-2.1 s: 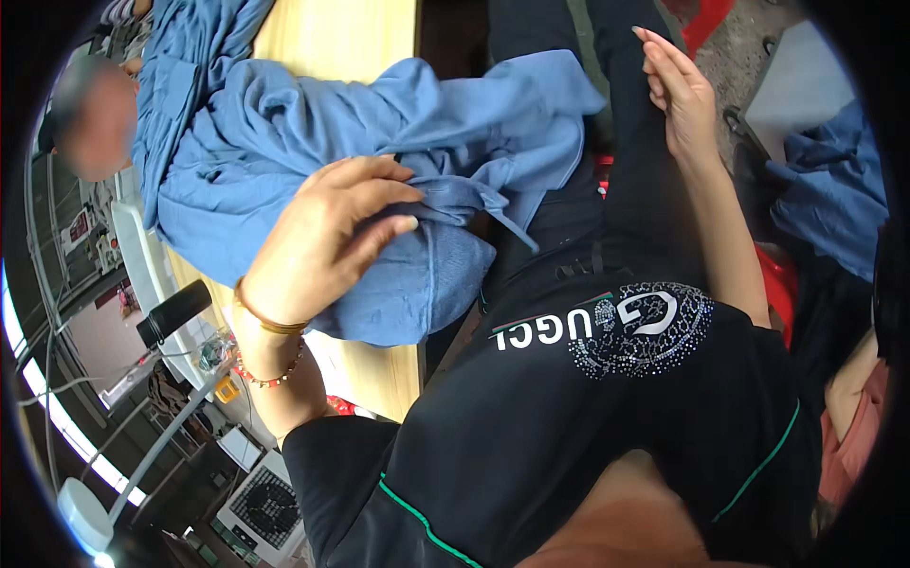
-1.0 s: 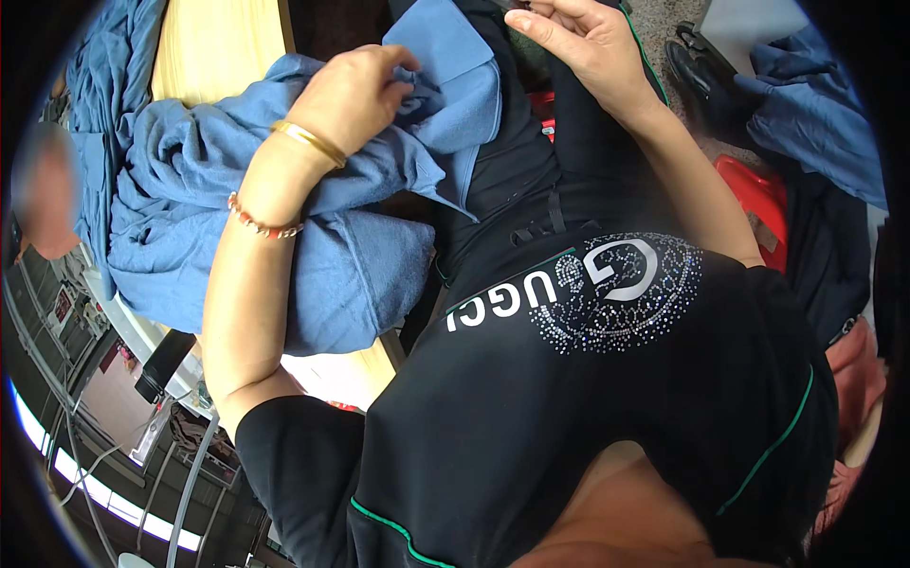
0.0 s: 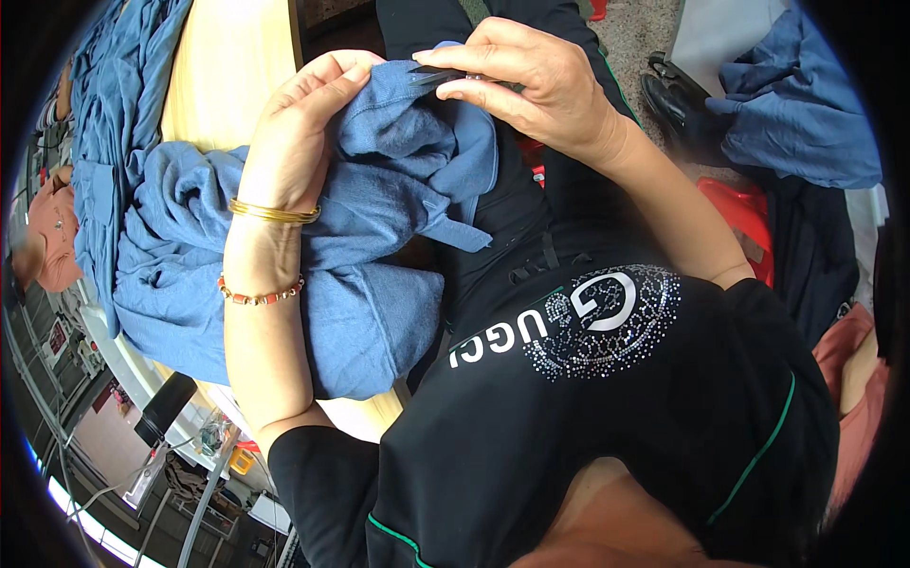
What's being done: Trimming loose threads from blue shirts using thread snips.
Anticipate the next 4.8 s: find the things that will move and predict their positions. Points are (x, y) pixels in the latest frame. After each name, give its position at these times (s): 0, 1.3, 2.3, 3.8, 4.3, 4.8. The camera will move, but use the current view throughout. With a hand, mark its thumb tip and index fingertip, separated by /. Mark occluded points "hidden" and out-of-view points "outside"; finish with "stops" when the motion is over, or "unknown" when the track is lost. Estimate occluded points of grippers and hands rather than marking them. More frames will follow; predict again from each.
blue shirt: (370, 177) (358, 181) (362, 187) (350, 207) (305, 175) hidden
black thread snips: (444, 75) (441, 53) (457, 34) (374, 91) (423, 43) (398, 109)
left hand: (357, 69)/(385, 65) (341, 76)/(370, 73) (328, 106)/(345, 78) (321, 110)/(343, 106) (360, 199)/(356, 133) unknown
right hand: (456, 90)/(428, 57) (447, 85)/(405, 34) (416, 74)/(421, 67) (391, 102)/(347, 76) (434, 56)/(405, 26) outside

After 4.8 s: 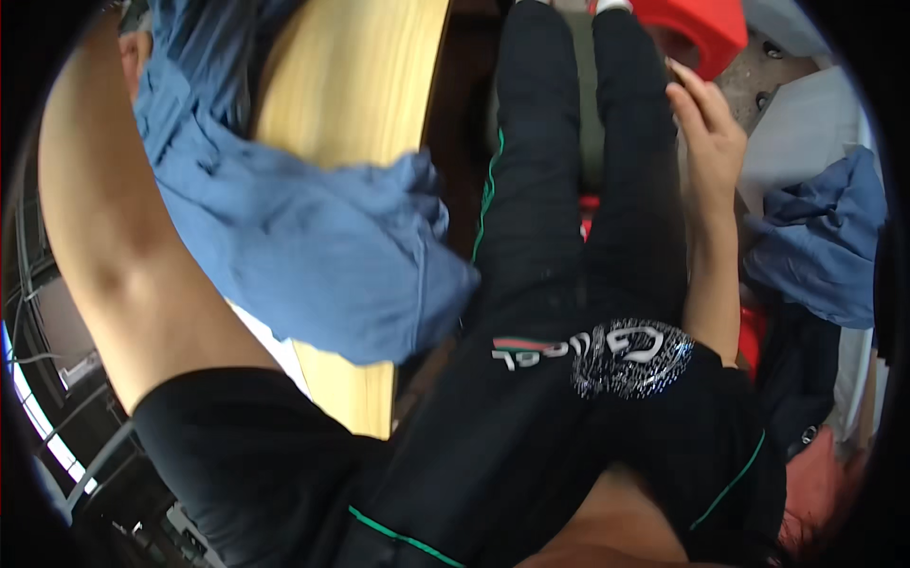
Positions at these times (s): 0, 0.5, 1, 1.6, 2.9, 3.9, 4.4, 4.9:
blue shirt: (327, 248) (367, 278) (289, 296) (339, 277) (375, 305) (413, 350) (388, 307) (393, 309)
black thread snips: (536, 136) (495, 172) (462, 202) (458, 187) (482, 290) (553, 262) (459, 218) (437, 215)
right hand: (662, 88)/(664, 63) (574, 136)/(565, 108) (447, 238)/(432, 180) (438, 218)/(440, 212) (464, 328)/(450, 312) (517, 303)/(522, 284) (465, 226)/(433, 192) (457, 222)/(427, 195)

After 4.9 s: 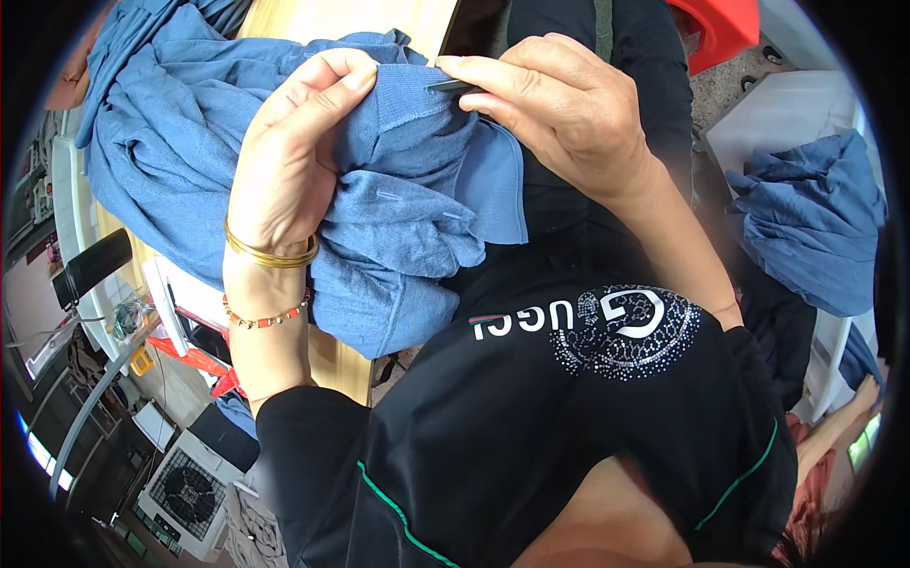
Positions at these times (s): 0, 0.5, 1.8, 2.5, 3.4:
blue shirt: (377, 206) (368, 210) (310, 202) (331, 198) (317, 210)
black thread snips: (455, 87) (539, 46) (384, 66) outside (334, 69)
left hand: (351, 71)/(376, 63) (380, 100)/(382, 79) (289, 93)/(328, 80) (289, 81)/(295, 75) (263, 71)/(275, 36)
right hand: (476, 102)/(452, 56) (486, 84)/(510, 75) (402, 97)/(344, 50) (403, 17)/(414, 6) (369, 74)/(301, 50)

